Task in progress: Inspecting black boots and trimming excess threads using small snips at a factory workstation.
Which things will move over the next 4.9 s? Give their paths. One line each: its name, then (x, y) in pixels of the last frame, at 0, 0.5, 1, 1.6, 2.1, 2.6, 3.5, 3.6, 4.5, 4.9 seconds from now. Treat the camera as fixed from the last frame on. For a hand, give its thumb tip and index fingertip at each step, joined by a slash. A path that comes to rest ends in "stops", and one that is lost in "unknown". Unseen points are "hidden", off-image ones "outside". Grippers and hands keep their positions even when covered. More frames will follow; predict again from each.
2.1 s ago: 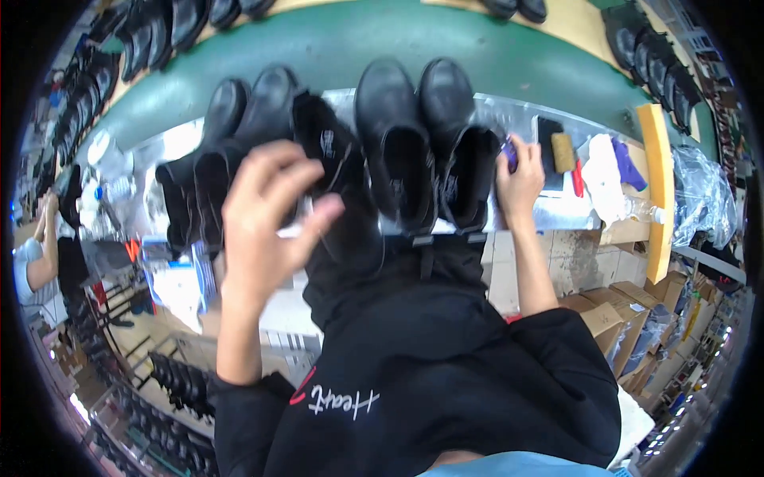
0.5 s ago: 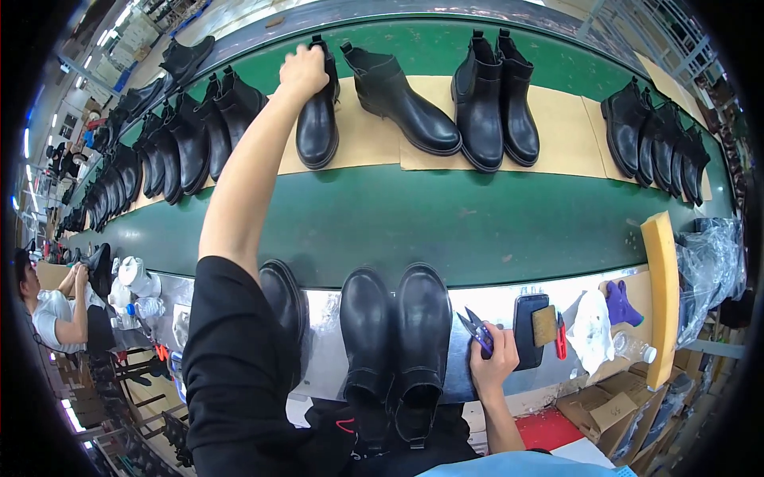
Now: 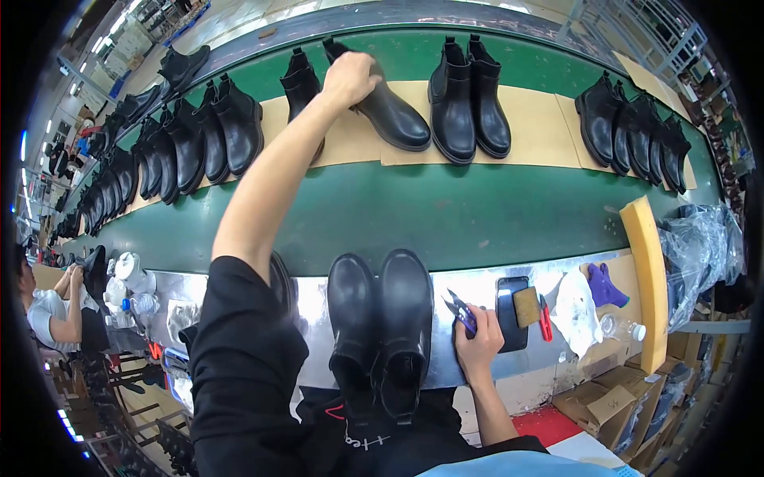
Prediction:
black ankle boot: (384, 107) (232, 261) (295, 376) (325, 344) (334, 372) (320, 415) (240, 352) (244, 328) (330, 104) (302, 119)
purple-handled thread snips: (462, 314) (468, 313) (484, 319) hidden hidden hidden (472, 314) (473, 314) (467, 314) (472, 317)
left hand: (378, 78)/(371, 64) (207, 192)/(167, 169) (294, 402)/(290, 402) (349, 378)/(299, 352) (334, 398)/(299, 364) (310, 443)/(274, 389) (262, 383)/(253, 310) (257, 348)/(248, 275) (340, 108)/(310, 97) (352, 146)/(332, 115)
right hand: (465, 320)/(473, 307) (471, 318)/(478, 307) (477, 311)/(482, 299) (471, 311)/(481, 299) (473, 308)/(486, 298) (479, 311)/(484, 300) (470, 313)/(477, 305) stops

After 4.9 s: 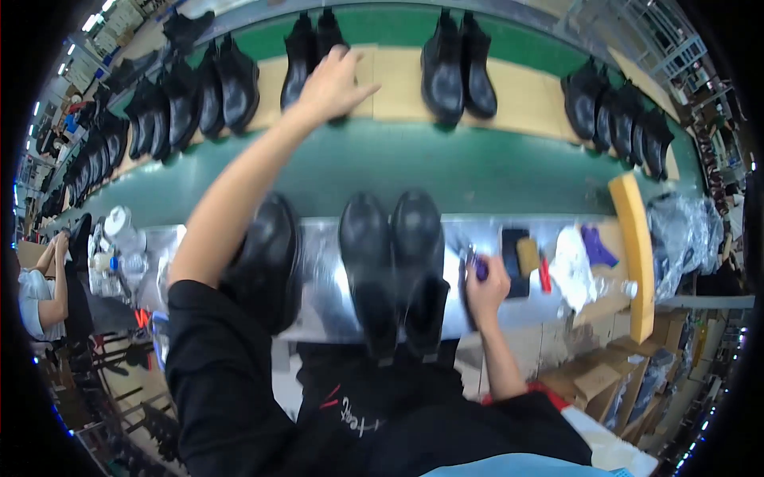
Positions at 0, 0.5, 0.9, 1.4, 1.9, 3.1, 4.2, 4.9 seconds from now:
black ankle boot: (369, 272) (369, 272) (377, 281) (372, 309) (363, 346) (366, 359) (372, 362) (374, 361)
purple-handled thread snips: (477, 265) (510, 266) (474, 280) (513, 336) (468, 401) (419, 360) (427, 357) (428, 358)
left hand: (379, 85)/(361, 58) (362, 341)/(345, 304) (385, 335)/(347, 284) (382, 284)/(389, 274) (369, 326)/(383, 317) (391, 331)/(391, 325) (389, 336)/(388, 332) (392, 335)/(387, 334)
right hand: (475, 266)/(485, 258) (497, 257)/(491, 278) (457, 278)/(448, 291) (489, 308)/(479, 328) (416, 382)/(436, 395) (429, 376)/(410, 349) (439, 371)/(425, 348) (440, 369)/(426, 351)

